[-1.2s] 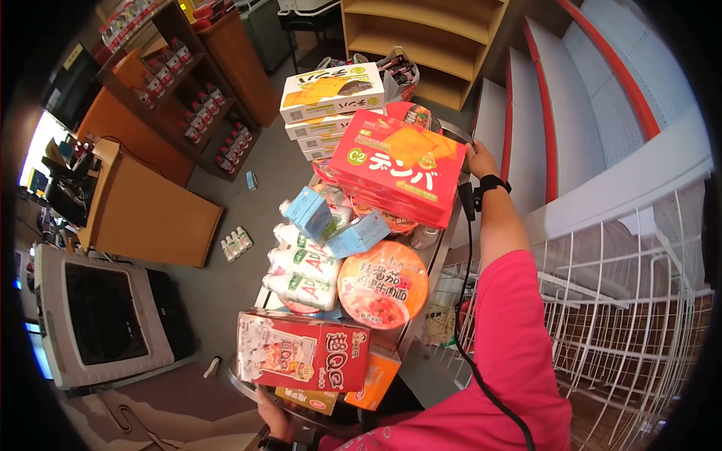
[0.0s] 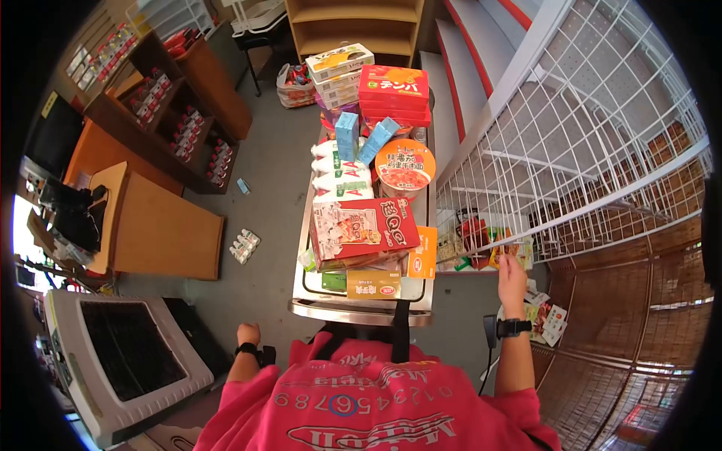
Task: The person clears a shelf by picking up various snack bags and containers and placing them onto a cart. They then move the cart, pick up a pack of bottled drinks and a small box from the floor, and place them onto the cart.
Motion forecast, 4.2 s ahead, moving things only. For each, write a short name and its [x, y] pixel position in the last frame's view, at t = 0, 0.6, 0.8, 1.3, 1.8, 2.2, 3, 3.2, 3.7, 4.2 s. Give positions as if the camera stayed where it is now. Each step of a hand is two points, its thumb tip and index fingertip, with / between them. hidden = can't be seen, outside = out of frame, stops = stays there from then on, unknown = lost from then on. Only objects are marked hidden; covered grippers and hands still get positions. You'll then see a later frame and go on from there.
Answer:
four-pack of white drink bottles: [244, 246] [244, 246] [244, 246] [244, 246] [244, 246] [244, 246] [243, 243] [242, 245] [230, 243] [255, 233]
left hand: [255, 323]/[252, 329] [218, 289]/[216, 297] [199, 294]/[198, 300] [181, 251]/[180, 254] [197, 244]/[196, 248] [216, 261]/[214, 261] [238, 252]/[238, 257] [232, 243]/[237, 248] [225, 233]/[230, 241] [242, 219]/[243, 223]
right hand: [504, 258]/[504, 258] [484, 289]/[491, 288] [478, 241]/[487, 237] [264, 186]/[265, 179] [250, 210]/[251, 207] [259, 240]/[263, 241] [249, 239]/[255, 234] [246, 246]/[255, 243] [228, 246]/[237, 244] [252, 240]/[258, 244]

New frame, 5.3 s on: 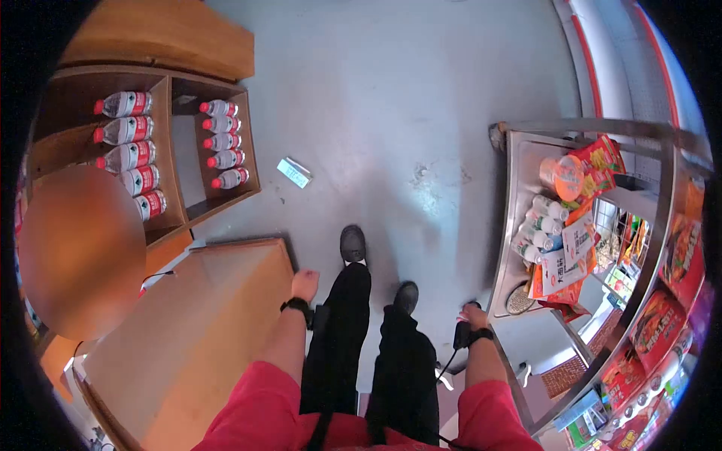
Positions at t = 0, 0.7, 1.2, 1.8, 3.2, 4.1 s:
small light-blue drink carton: [294, 173] [293, 170] [314, 168] [386, 322] [597, 447] [596, 415]
left hand: [315, 272]/[312, 275] [309, 177]/[303, 172] [317, 182]/[306, 169] [333, 391]/[352, 276] outside/[603, 445] outside
right hand: [465, 305]/[462, 307] [458, 291]/[459, 294] [455, 269]/[452, 271] [425, 318]/[457, 231] [590, 447]/[601, 445] [589, 417]/[593, 408]

